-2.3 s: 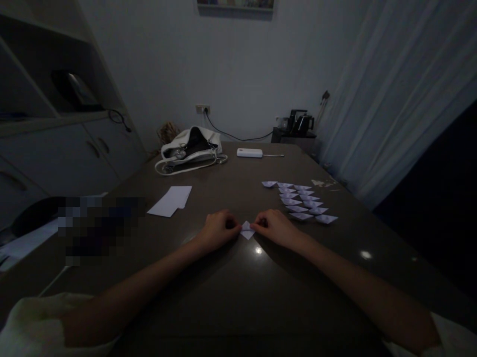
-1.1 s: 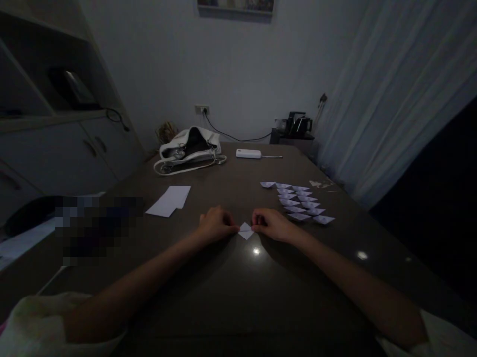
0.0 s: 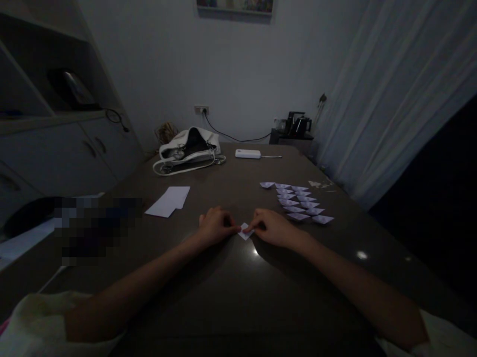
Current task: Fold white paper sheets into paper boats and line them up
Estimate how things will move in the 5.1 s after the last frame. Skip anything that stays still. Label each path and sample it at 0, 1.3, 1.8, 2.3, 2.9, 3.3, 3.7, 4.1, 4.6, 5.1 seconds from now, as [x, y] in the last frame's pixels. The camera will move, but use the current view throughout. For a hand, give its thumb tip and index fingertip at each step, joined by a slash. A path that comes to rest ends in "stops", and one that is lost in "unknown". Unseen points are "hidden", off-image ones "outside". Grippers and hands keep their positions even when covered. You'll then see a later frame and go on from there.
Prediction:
folded white paper boat: [245, 231] [246, 229] [246, 225] [246, 229] [247, 228] [247, 228] [247, 229] [248, 226] [246, 219] [247, 221]
left hand: [240, 228]/[232, 228] [243, 226]/[243, 228] [240, 225]/[241, 225] [241, 231]/[240, 233] [241, 227]/[235, 229] [242, 227]/[237, 227] [242, 231]/[245, 230] [240, 227]/[243, 227] stops
right hand: [257, 228]/[244, 231] [250, 227]/[248, 224] [251, 227]/[252, 228] [252, 232]/[250, 233] [253, 227]/[254, 229] [253, 229]/[255, 229] [251, 229]/[247, 229] [247, 229]/[248, 227] [246, 219]/[248, 222] [246, 217]/[251, 225]

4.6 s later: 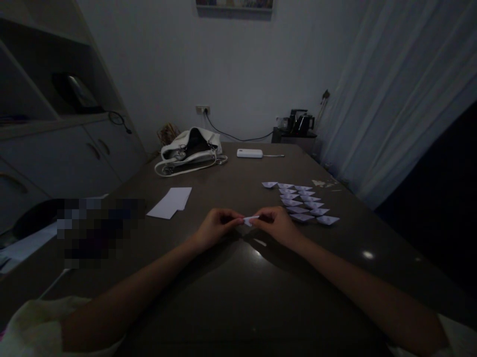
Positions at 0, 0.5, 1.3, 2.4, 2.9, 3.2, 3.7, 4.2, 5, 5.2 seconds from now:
left hand: [244, 221]/[245, 222] [247, 223]/[246, 225] [248, 222]/[239, 234] [248, 222]/[247, 226] [248, 224]/[249, 213] [250, 228]/[252, 219] [250, 226]/[252, 216] [249, 225]/[252, 219] [245, 219]/[249, 213] [247, 220]/[248, 214]
right hand: [249, 221]/[250, 223] [249, 218]/[254, 227] [247, 220]/[252, 232] [249, 226]/[256, 233] [247, 223]/[247, 220] [247, 223]/[245, 221] [249, 222]/[253, 217] [249, 223]/[251, 221] [249, 218]/[245, 218] [252, 220]/[246, 222]

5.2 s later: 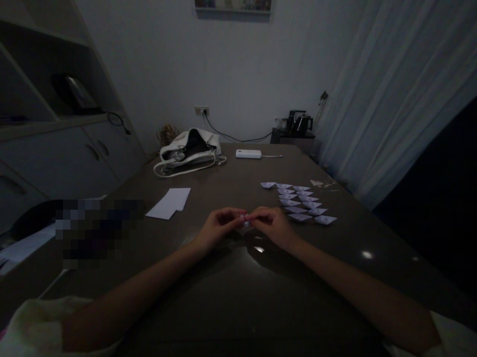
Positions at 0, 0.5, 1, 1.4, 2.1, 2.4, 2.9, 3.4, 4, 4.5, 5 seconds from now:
folded white paper boat: [246, 220] [244, 218] [246, 222] [245, 224] [245, 223] [247, 220] [246, 226] [246, 223] [244, 212] [242, 211] [244, 217]
left hand: [246, 220]/[246, 214] [245, 223]/[243, 212] [245, 219]/[244, 220] [245, 220]/[243, 222] [248, 223]/[245, 226] [245, 219]/[244, 220] [245, 223]/[245, 225] [243, 216]/[241, 218] [235, 208]/[234, 212] [232, 205]/[230, 209] [244, 223]/[244, 216]
right hand: [250, 220]/[245, 222] [244, 225]/[247, 222] [244, 228]/[248, 234] [242, 230]/[247, 239] [243, 232]/[248, 239] [244, 226]/[247, 231] [247, 224]/[248, 225] [250, 217]/[251, 219] [254, 211]/[256, 212] [254, 210]/[256, 210] [247, 222]/[247, 223]

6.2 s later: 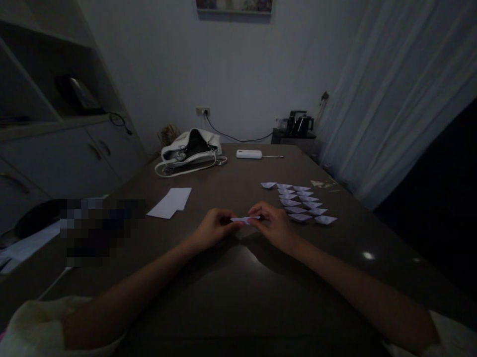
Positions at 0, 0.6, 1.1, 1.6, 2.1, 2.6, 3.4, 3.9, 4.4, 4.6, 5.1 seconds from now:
left hand: [245, 223]/[238, 229] [245, 223]/[241, 228] [244, 220]/[236, 229] [244, 220]/[238, 227] [247, 224]/[243, 231] [245, 221]/[242, 229] [248, 225]/[246, 222] [248, 228]/[245, 223] [248, 230]/[245, 224] stops
right hand: [248, 220]/[250, 215] [245, 223]/[249, 230] [250, 215]/[251, 224] [249, 216]/[251, 224] [249, 218]/[254, 226] [247, 222]/[251, 227] [246, 221]/[245, 220] stops

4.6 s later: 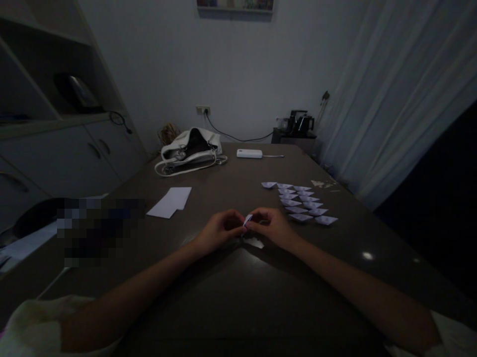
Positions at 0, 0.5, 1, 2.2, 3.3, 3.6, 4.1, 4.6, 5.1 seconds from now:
left hand: [248, 231]/[245, 224] [248, 232]/[245, 226] [248, 233]/[245, 227] [245, 231]/[247, 230] [245, 217]/[247, 222] [242, 215]/[246, 221] [244, 219]/[246, 224] stops

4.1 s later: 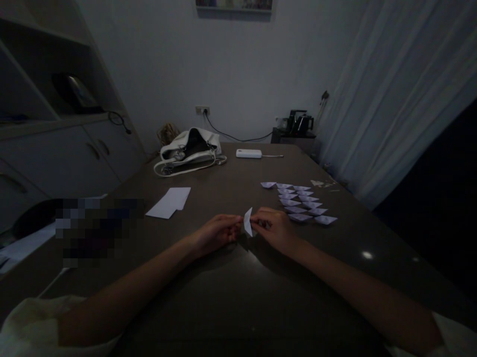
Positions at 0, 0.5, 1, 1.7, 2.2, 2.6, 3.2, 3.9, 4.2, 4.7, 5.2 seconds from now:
left hand: [243, 219]/[245, 224] [244, 220]/[244, 226] [244, 218]/[240, 227] [247, 223]/[244, 226] [244, 219]/[243, 225] [243, 222]/[241, 227] [243, 221]/[243, 228] [243, 222]/[238, 233] [241, 225]/[243, 211] [236, 219]/[239, 215] [235, 218]/[237, 215]
right hand: [251, 223]/[248, 226] [251, 221]/[249, 226] [249, 224]/[244, 223] [248, 224]/[249, 227] [249, 216]/[251, 212] [244, 223]/[247, 218] [248, 217]/[245, 212] [252, 220]/[253, 223] [258, 213]/[258, 216] [255, 215]/[255, 216] [255, 217]/[254, 216]

